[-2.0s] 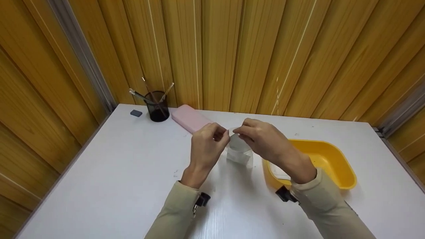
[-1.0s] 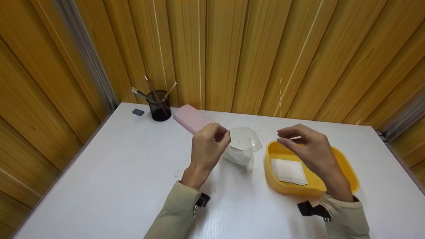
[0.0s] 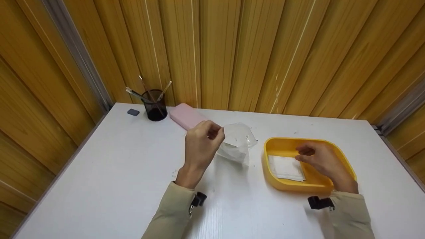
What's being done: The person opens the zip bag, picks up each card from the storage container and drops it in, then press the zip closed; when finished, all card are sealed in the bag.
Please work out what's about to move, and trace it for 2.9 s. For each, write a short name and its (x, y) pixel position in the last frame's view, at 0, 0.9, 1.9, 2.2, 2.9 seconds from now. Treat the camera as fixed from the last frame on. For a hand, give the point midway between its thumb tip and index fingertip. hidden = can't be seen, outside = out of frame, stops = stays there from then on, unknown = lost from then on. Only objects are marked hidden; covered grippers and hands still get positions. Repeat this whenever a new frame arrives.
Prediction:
white card: (286, 167) (288, 166) (291, 158) (296, 155) (292, 141)
right hand: (299, 156) (300, 166) (310, 156) (312, 150) (308, 133)

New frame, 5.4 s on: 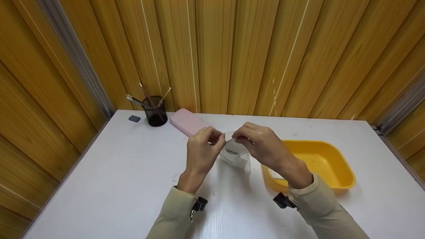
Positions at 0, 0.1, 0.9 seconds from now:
right hand: (238, 143) (238, 145) (253, 138)

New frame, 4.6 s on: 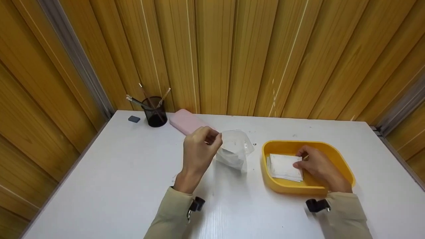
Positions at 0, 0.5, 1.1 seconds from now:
white card: (286, 166) (289, 162) (294, 153)
right hand: (299, 163) (305, 158) (312, 145)

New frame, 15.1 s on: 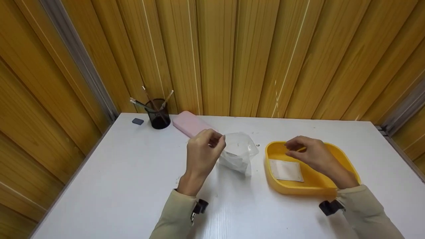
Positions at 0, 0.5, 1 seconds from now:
right hand: (289, 152) (296, 165) (300, 170)

